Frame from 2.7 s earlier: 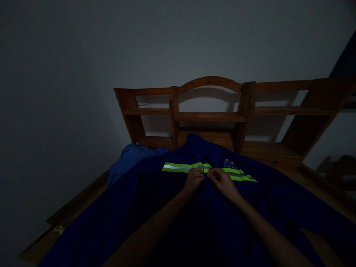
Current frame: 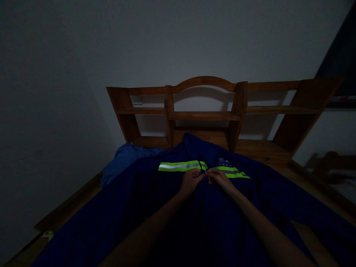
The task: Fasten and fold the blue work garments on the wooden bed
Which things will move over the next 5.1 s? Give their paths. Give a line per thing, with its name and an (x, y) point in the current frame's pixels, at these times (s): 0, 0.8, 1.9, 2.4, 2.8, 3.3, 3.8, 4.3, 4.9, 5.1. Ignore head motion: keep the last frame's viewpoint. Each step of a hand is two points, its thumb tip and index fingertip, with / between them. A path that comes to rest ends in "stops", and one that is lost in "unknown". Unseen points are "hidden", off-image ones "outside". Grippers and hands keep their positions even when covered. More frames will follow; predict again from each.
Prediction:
dark blue work jacket with reflective stripes: (202, 208) (202, 208) (202, 217) (201, 218) (203, 222) (195, 234) (202, 221) (206, 206) stops
right hand: (206, 172)/(206, 176) (206, 172)/(207, 177) (210, 174)/(209, 177) (209, 175)/(208, 177) (210, 176)/(209, 178) (209, 190)/(206, 186) (213, 212)/(203, 210) (217, 181)/(212, 181) (211, 193)/(210, 197) (211, 195)/(210, 194)

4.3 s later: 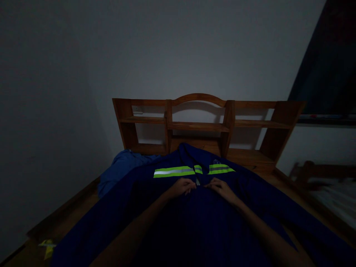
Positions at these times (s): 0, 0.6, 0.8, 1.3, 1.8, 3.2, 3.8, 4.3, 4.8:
left hand: (196, 185)/(196, 189) (202, 198)/(202, 196) (200, 199)/(200, 197) (200, 199)/(199, 196) (200, 196)/(200, 193) (198, 192)/(197, 194) (199, 195)/(195, 194) stops
right hand: (210, 186)/(206, 187) (205, 197)/(204, 200) (204, 198)/(204, 198) (203, 194)/(206, 196) (206, 188)/(205, 193) (199, 199)/(198, 195) (200, 192)/(200, 187) (201, 196)/(199, 190) (200, 197)/(202, 189)

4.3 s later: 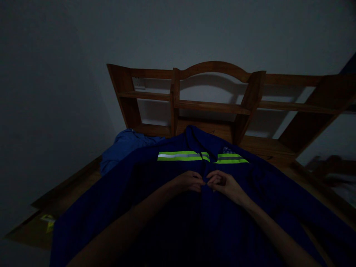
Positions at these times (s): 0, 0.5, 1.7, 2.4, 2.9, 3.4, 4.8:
left hand: (207, 184)/(203, 181) (207, 186)/(204, 180) (208, 188)/(205, 181) (212, 196)/(208, 185) (212, 192)/(209, 187) (208, 172)/(212, 162) (197, 177)/(193, 176)
right hand: (210, 186)/(208, 178) (210, 187)/(212, 178) (210, 183)/(210, 185) (213, 187)/(212, 190) (212, 186)/(213, 189) (212, 189)/(213, 192) (235, 185)/(233, 186)

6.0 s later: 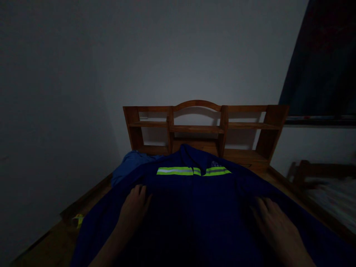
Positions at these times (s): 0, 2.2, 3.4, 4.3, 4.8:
dark blue work jacket with reflective stripes: (196, 208) (193, 205) (194, 197) stops
left hand: (152, 195)/(149, 190) (147, 155)/(146, 154) (193, 195)/(191, 190) (193, 186)/(192, 186) (194, 187)/(192, 186)

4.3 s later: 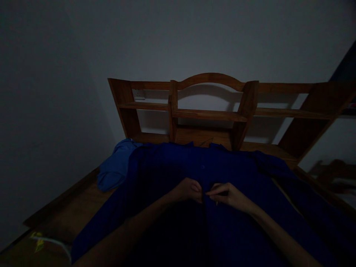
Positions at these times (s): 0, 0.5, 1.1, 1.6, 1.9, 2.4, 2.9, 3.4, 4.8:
right hand: (213, 197)/(207, 195) (209, 195)/(208, 195) (208, 200)/(207, 197) (206, 201)/(207, 197) (207, 196)/(208, 198) (208, 195)/(208, 197) (207, 193)/(207, 196) (207, 193)/(207, 196) (208, 197)/(208, 198)

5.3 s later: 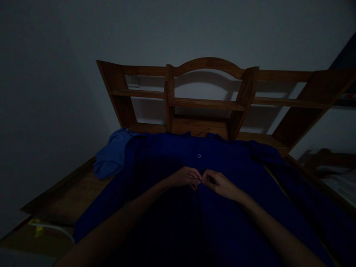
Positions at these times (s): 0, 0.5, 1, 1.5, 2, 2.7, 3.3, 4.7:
dark blue work jacket with reflective stripes: (200, 191) (200, 190) (201, 190) (201, 191) (201, 191) (202, 191) (201, 199) (198, 228)
left hand: (203, 184)/(202, 181) (203, 186)/(200, 176) (203, 185)/(202, 179) (204, 185)/(203, 180) (203, 185)/(204, 181) (203, 183)/(204, 181) (211, 192)/(202, 189) (192, 256)/(192, 253)
right hand: (204, 182)/(204, 183) (204, 179)/(204, 183) (204, 178)/(205, 182) (207, 183)/(206, 181) (204, 187)/(205, 182) (208, 180)/(206, 181) (204, 178)/(205, 181) outside

